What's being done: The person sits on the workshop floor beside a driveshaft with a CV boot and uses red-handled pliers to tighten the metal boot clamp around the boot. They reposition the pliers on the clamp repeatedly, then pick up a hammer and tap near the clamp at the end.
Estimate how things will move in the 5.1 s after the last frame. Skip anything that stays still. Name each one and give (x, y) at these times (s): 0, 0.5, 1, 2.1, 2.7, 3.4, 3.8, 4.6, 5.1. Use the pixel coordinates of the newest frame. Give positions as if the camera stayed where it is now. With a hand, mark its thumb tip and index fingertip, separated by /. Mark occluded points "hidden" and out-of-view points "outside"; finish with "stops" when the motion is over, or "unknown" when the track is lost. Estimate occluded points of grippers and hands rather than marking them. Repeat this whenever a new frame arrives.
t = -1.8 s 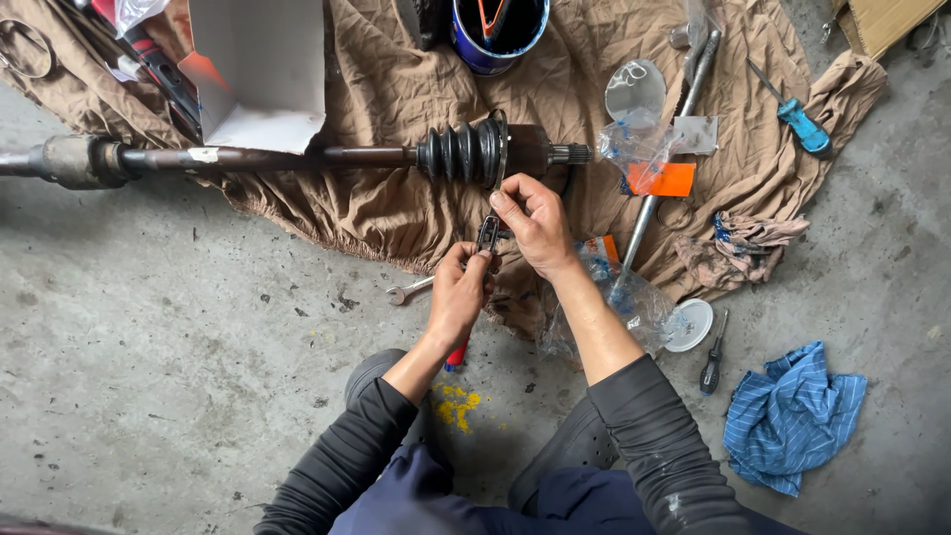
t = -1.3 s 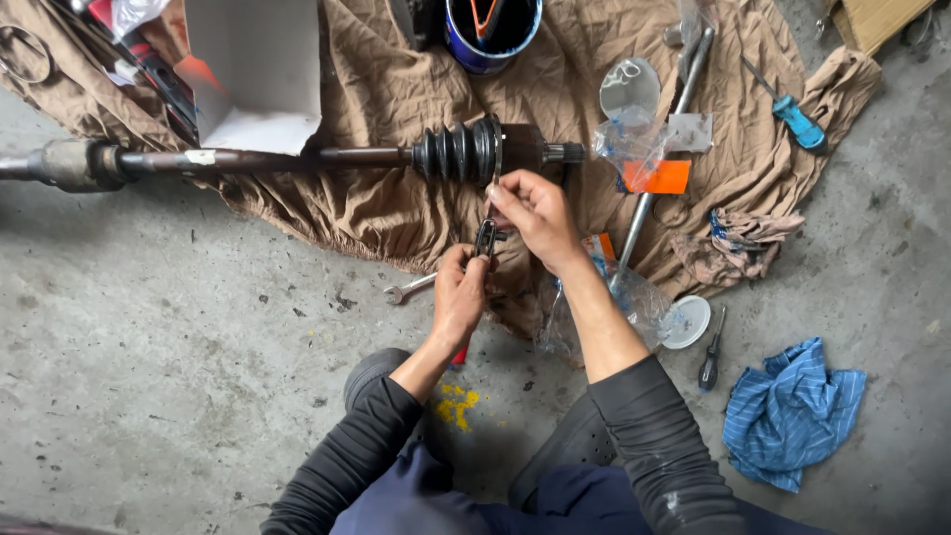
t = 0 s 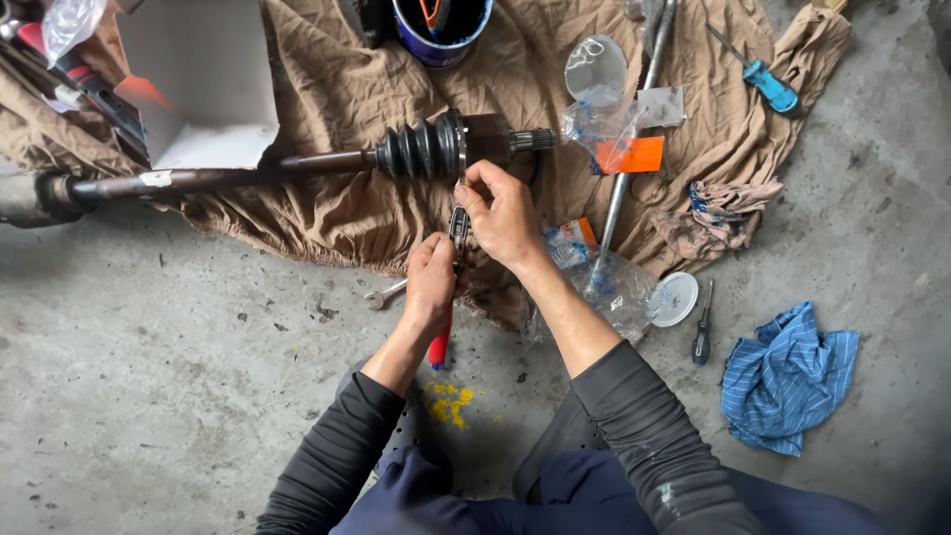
red-handled clamp pliers: (450, 279) (459, 280) (465, 281) (468, 273) (481, 272) (480, 266) stops
small blue-handled screwdriver: (438, 366) (438, 366) (438, 366) (438, 366) (438, 366) (438, 366) (438, 366) (504, 346) (511, 331)
left hand: (450, 240)/(460, 253) (445, 247)/(458, 246) (447, 265)/(451, 243) (443, 270)/(450, 248) (468, 258)/(459, 260) (462, 248)/(462, 261) stops
right hand: (455, 187)/(464, 190) (456, 187)/(460, 188) (458, 182)/(462, 183) (459, 178)/(464, 178) (465, 183)/(463, 179) (473, 198)/(458, 192) (498, 269)/(511, 259) (492, 340)/(487, 327) (491, 332)/(478, 323)

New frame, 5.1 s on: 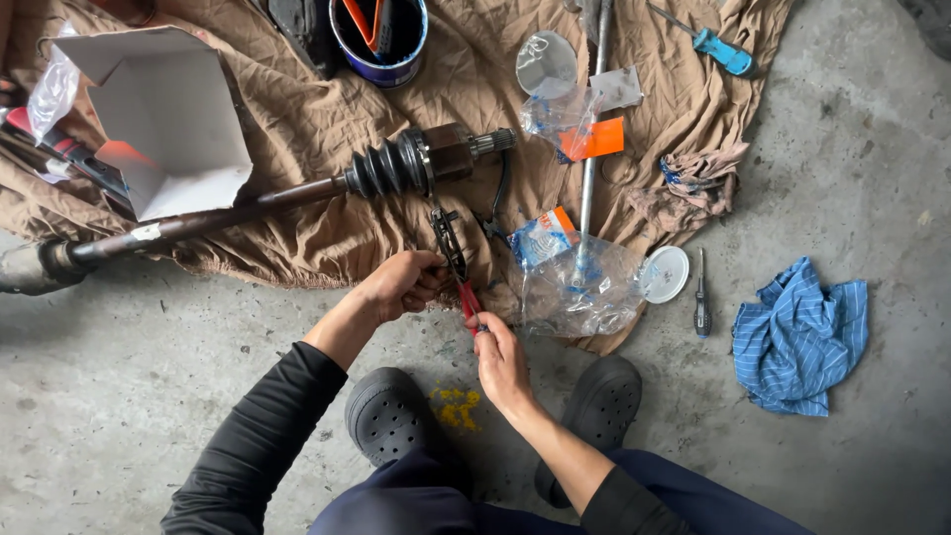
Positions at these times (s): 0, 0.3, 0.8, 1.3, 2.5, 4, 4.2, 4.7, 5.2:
small blue-handled screwdriver: (475, 321) (473, 318) (477, 306) (495, 297) (433, 247) (404, 219) (403, 217) (391, 199) (406, 248)
left hand: (439, 257)/(431, 275) (442, 255)/(433, 273) (443, 258)/(430, 276) (437, 259)/(429, 278) (434, 261)/(427, 280) (429, 252)/(428, 271) (426, 252)/(431, 274) (416, 258)/(393, 197) (429, 272)/(407, 222)
right hand: (481, 336)/(468, 329) (477, 334)/(463, 327) (483, 328)/(479, 310) (504, 309)/(499, 293) (452, 239)/(450, 238) (454, 231)/(456, 219) (447, 261)/(441, 246) (443, 262)/(429, 251) (445, 264)/(427, 249)

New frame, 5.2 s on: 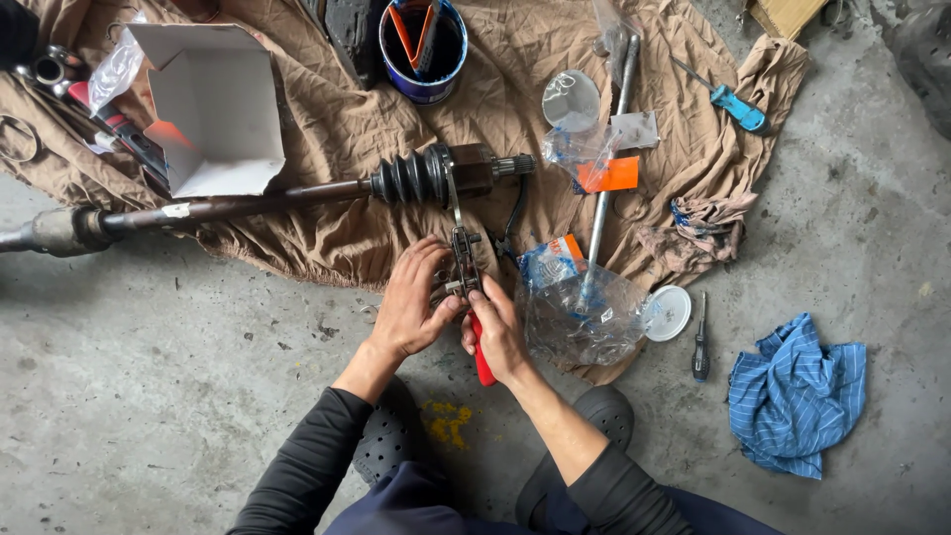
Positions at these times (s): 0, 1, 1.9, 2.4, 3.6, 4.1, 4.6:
red-handled clamp pliers: (471, 300) (470, 290) (478, 277) (466, 269) stops
small blue-handled screwdriver: (441, 272) (454, 328) (471, 320) (459, 323) (437, 199) (423, 207) (439, 271)
left hand: (460, 298)/(444, 248) (450, 268)/(434, 264) (485, 359)/(462, 244) (467, 358)/(448, 245) (438, 183)/(430, 174) (434, 238)/(435, 208) (442, 266)/(440, 259)
right hand: (476, 291)/(459, 276) (477, 300)/(461, 276) (486, 283)/(473, 279) (477, 284)/(463, 272) (470, 280)/(459, 276) (466, 281)/(454, 275) (467, 273)/(450, 263)

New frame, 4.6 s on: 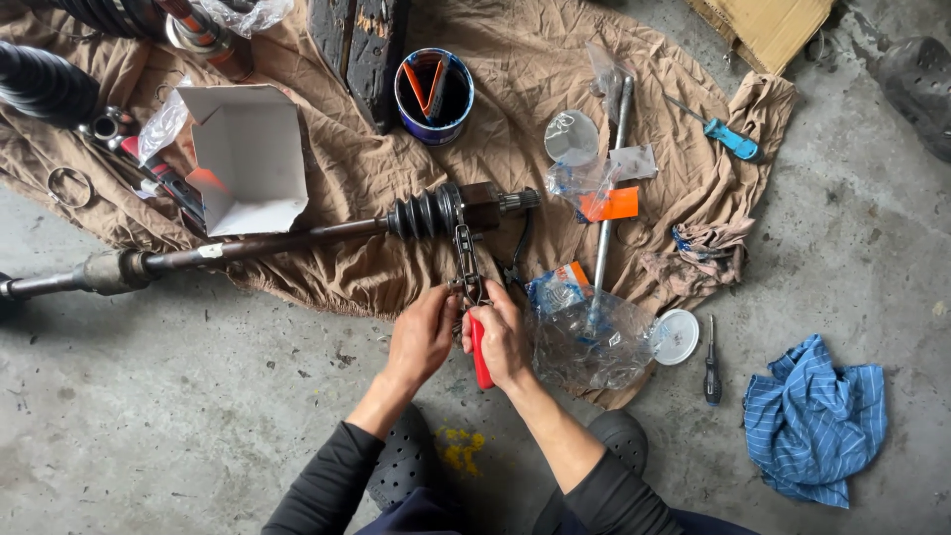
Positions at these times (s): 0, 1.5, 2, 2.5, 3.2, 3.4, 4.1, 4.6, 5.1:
red-handled clamp pliers: (473, 300) (470, 288) (468, 286) (472, 287) (474, 284) (471, 286) (468, 288) (468, 288) (464, 323)
small blue-handled screwdriver: (452, 305) (450, 232) (439, 215) (436, 233) (437, 231) (440, 239) (452, 287) stops
left hand: (454, 300)/(453, 293) (455, 241)/(448, 216) (449, 217)/(441, 199) (427, 252)/(432, 201) (438, 249)/(433, 204) (438, 256)/(432, 206) (439, 261)/(437, 214) (434, 263)/(438, 225) (445, 321)/(445, 294)
right hand: (478, 306)/(462, 297) (477, 295)/(462, 270) (474, 297)/(462, 272) (478, 295)/(463, 275) (473, 282)/(463, 284) (470, 281)/(461, 285) (472, 277)/(461, 286) (472, 276)/(459, 286) (468, 311)/(462, 321)

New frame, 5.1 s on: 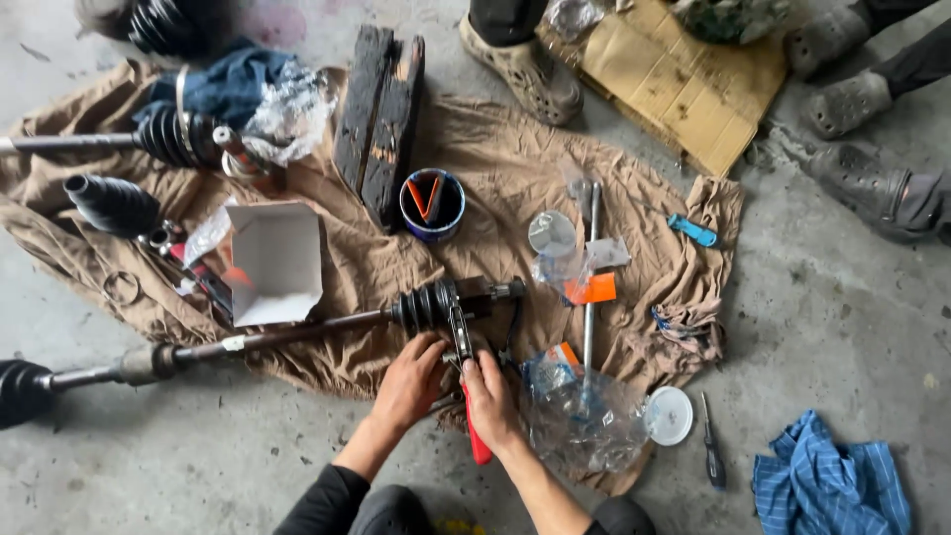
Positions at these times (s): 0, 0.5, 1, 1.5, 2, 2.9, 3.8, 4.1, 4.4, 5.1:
red-handled clamp pliers: (465, 370) (467, 331) stops
small blue-handled screwdriver: (454, 338) (452, 333) (450, 328) (458, 356) (455, 323) (438, 278) (456, 337) (455, 329) (453, 322) (449, 305)
left hand: (447, 368)/(447, 342) (454, 329)/(446, 339) (456, 341)/(444, 337) (465, 383)/(452, 345) (456, 329)/(452, 306) (429, 282)/(436, 258) (442, 328)/(448, 302) (456, 337)/(443, 339) (457, 326)/(450, 340) (456, 321)/(447, 331)
right hand: (469, 359)/(463, 368) (469, 327)/(463, 325) (468, 326)/(463, 324) (468, 326)/(462, 328) (470, 325)/(464, 324) (474, 332)/(464, 330) (474, 329)/(462, 325) (473, 331)/(465, 336) (471, 330)/(463, 328) (468, 328)/(466, 326)

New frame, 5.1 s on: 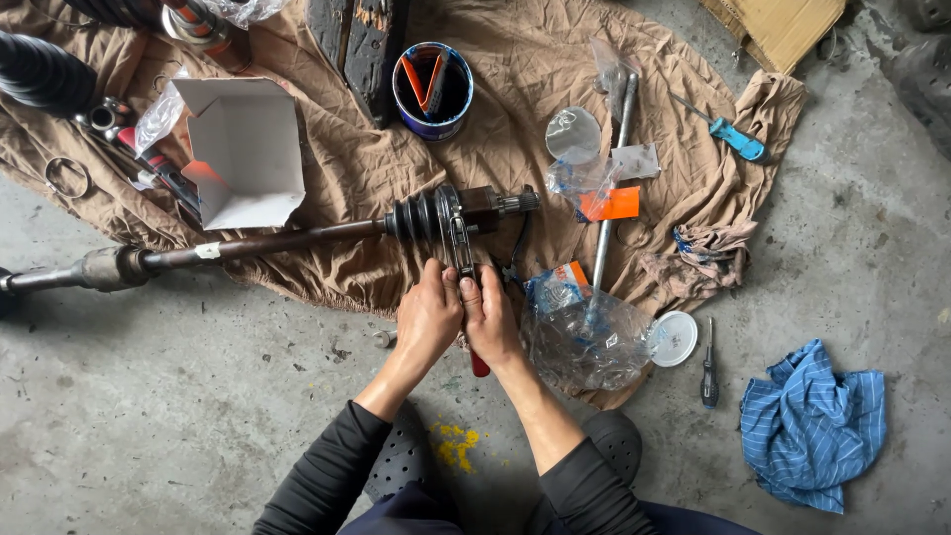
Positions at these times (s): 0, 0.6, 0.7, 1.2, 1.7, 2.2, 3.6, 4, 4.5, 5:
small blue-handled screwdriver: (446, 253) (450, 267) (451, 271) (452, 289) (460, 302) (454, 307) (449, 265) (448, 261) stops
left hand: (452, 271)/(442, 280) (457, 290)/(448, 296) (457, 298)/(448, 302) (456, 297)/(456, 313) (475, 314)/(463, 298) (460, 303)/(454, 266) (465, 260)/(451, 269) (464, 257)/(451, 270) (457, 255)/(451, 270) (455, 253)/(453, 269)

